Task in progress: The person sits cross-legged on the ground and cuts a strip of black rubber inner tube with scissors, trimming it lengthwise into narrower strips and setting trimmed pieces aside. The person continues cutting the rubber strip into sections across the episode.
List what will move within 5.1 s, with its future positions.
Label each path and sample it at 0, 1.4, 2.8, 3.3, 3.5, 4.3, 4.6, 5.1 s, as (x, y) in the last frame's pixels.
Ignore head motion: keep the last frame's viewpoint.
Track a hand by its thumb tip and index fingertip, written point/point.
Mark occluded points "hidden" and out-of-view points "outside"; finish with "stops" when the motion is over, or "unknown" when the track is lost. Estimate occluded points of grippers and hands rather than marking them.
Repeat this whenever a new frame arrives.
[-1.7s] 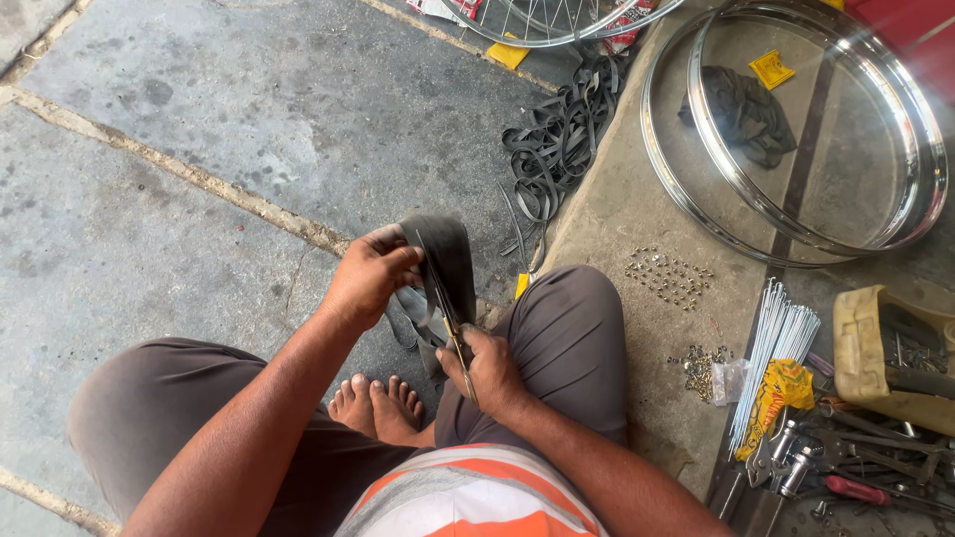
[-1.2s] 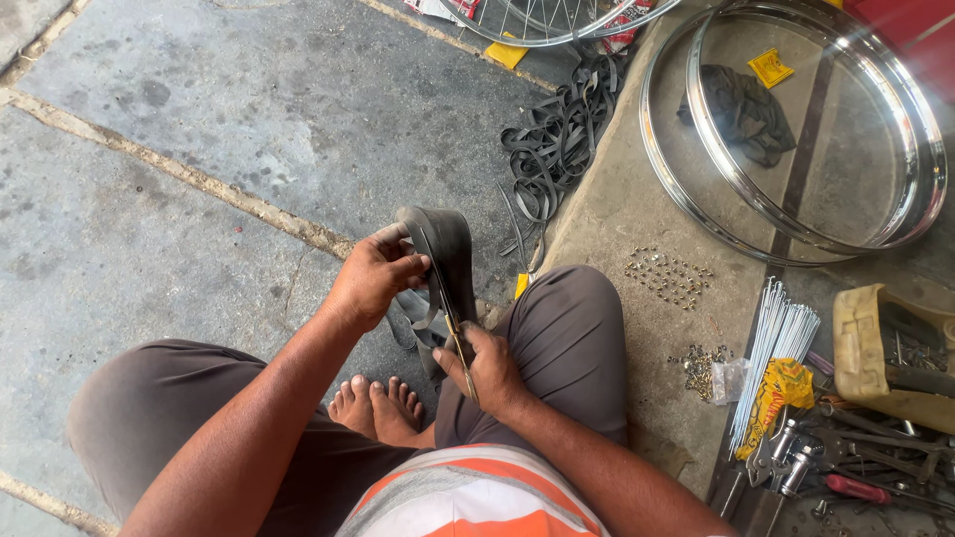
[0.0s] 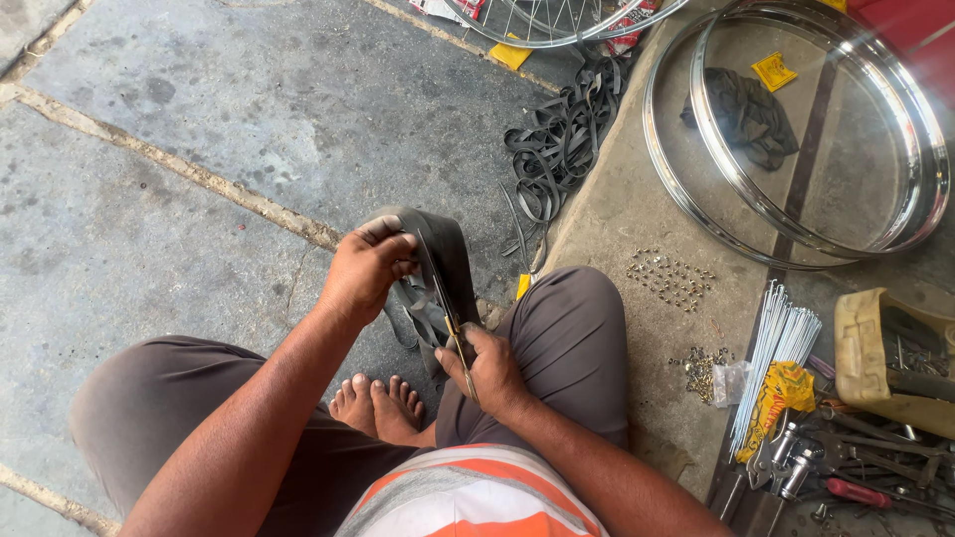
left hand: (408, 237)/(414, 228) (436, 262)/(438, 221) (421, 244)/(416, 226) (429, 259)/(422, 224) (426, 259)/(422, 226) (431, 261)/(428, 252) (422, 242)/(429, 248) (419, 239)/(429, 245)

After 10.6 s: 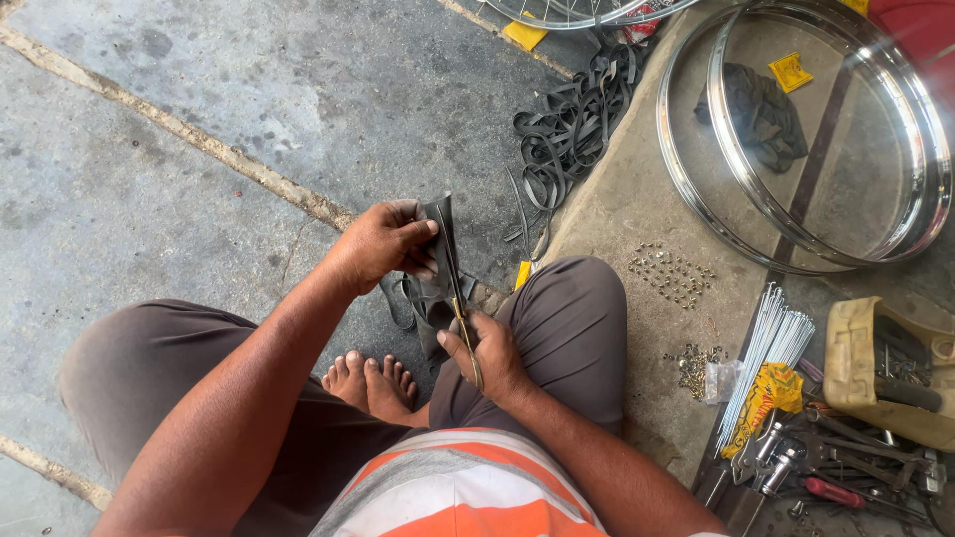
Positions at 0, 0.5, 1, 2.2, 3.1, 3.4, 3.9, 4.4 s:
wide black rubber inner tube: (439, 251) (431, 254) (436, 261) (426, 270) (443, 278) (448, 281) (442, 276) (451, 261)
left hand: (433, 223)/(437, 234) (422, 210)/(426, 220) (433, 224)/(434, 238) (424, 217)/(421, 226) (447, 248)/(442, 256) (446, 252)/(446, 262) (428, 237)/(430, 243) (434, 239)/(428, 250)

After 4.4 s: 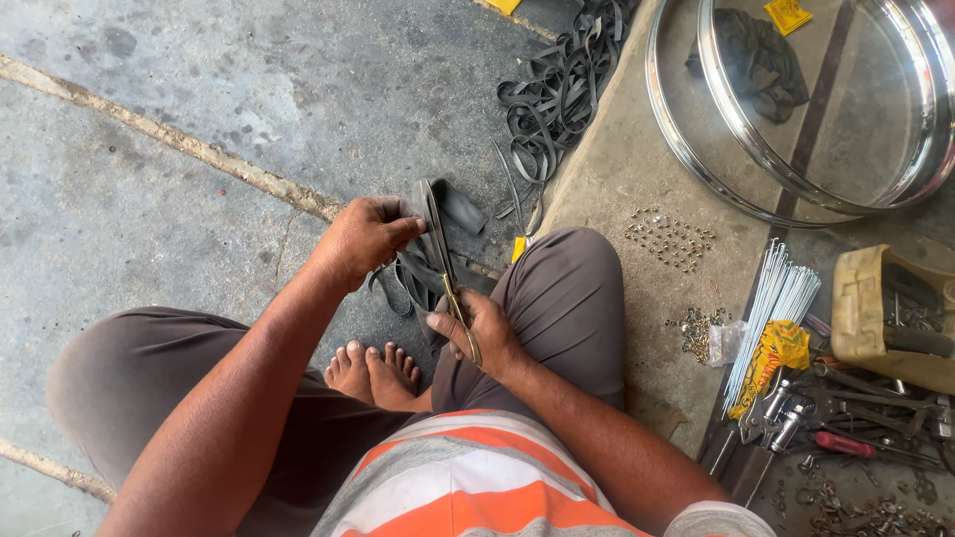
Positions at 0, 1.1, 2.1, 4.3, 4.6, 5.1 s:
large brass-handled scissors: (446, 279) (445, 281) (646, 379) (633, 334) stops
wide black rubber inner tube: (442, 239) (442, 239) (442, 239) (442, 239) (417, 250) (405, 255)
narrow black rubber strip: (400, 274) (401, 273) (396, 268) hidden (564, 95) (564, 95)
left hand: (423, 222)/(420, 234) (418, 222)/(417, 233) (395, 187)/(397, 199) (385, 268)/(389, 245) (379, 264)/(383, 244) (372, 260)/(381, 238)
right hand: (431, 318)/(442, 315) (430, 320)/(448, 324) (643, 406)/(656, 395) unknown

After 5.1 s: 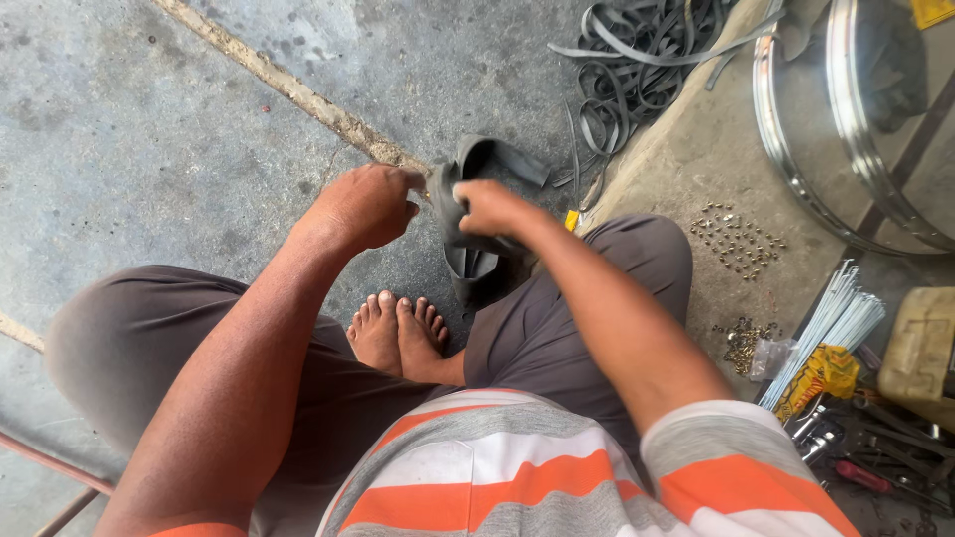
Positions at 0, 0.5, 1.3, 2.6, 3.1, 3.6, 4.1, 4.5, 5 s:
large brass-handled scissors: (696, 350) (696, 350) (696, 350) (696, 350) (696, 350) (696, 350) (696, 350) (696, 350) (638, 372)
wide black rubber inner tube: (467, 216) (509, 233) (464, 222) (538, 198) (472, 205) (504, 194) (504, 183) (475, 153) (446, 155)
left hand: (416, 211)/(428, 188) (508, 247)/(499, 229) (455, 137)/(465, 141) (529, 252)/(520, 244) (443, 122)/(448, 128) (473, 170)/(478, 137) (497, 193)/(497, 185) (418, 143)/(420, 140) (378, 88)/(398, 93)
right hand: (459, 224)/(456, 204) (559, 164)/(549, 163) (482, 148)/(478, 161) (547, 124)/(547, 117) (463, 191)/(446, 191) (483, 167)/(478, 145) (484, 160)/(486, 147) (581, 225)/(592, 213) (603, 417)/(635, 397)

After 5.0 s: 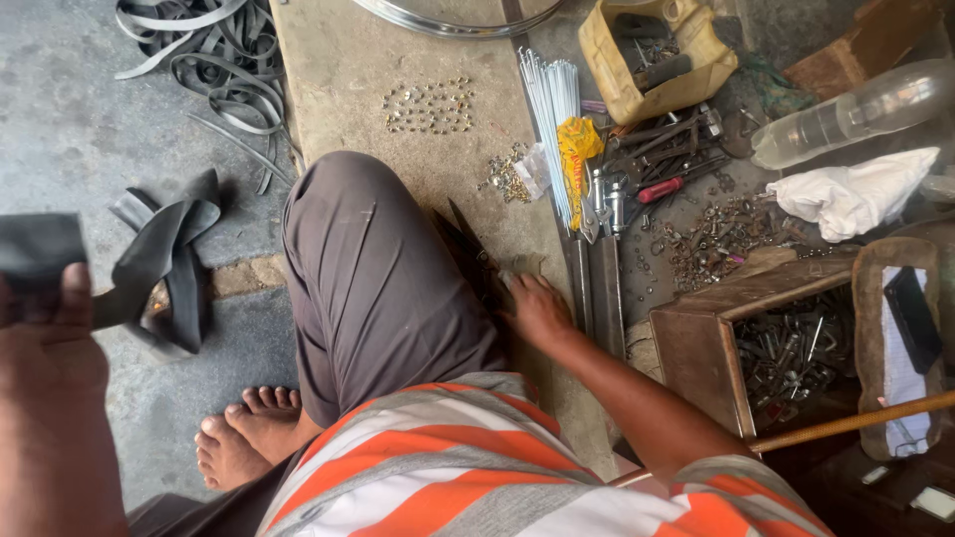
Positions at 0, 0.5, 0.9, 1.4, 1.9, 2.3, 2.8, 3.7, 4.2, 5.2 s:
large brass-handled scissors: (480, 261) (486, 262) (485, 256) (280, 225) (200, 331) (210, 326) (223, 322) (221, 324) (228, 321) (228, 321)
wide black rubber inner tube: (97, 276) (74, 288) (107, 248) (66, 261) (40, 271) (137, 255) (146, 251) (154, 248) (158, 245) (150, 247)
left hand: outside/(10, 256) (12, 306)/outside (121, 242)/(107, 229) (54, 286)/(89, 253) (30, 282)/outside (135, 259)/(116, 227) (151, 261)/(131, 226) (148, 253)/(134, 225) (148, 255)/(138, 231) (145, 256)/(135, 234)
right hand: (504, 309)/(510, 273) (510, 288)/(512, 260) (500, 276)/(504, 261) (333, 269)/(352, 238) (272, 351)/(271, 329) (277, 347)/(281, 320) (281, 343)/(290, 315) (282, 343)/(292, 315) (286, 338)/(299, 317) (290, 336)/(305, 318)

